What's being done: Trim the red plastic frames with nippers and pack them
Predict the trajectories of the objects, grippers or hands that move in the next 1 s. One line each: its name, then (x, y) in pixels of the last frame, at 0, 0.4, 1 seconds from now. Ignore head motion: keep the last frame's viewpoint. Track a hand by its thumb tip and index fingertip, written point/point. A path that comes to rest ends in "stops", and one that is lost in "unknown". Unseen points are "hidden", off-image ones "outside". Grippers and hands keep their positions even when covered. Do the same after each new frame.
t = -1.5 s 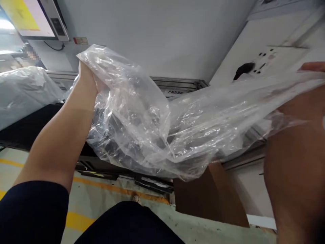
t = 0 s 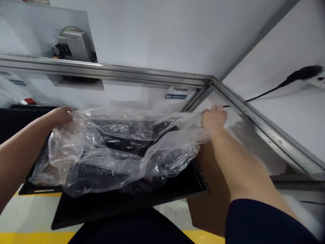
right hand: (206, 113)/(205, 113) (181, 116)/(184, 116) (184, 135)/(183, 130)

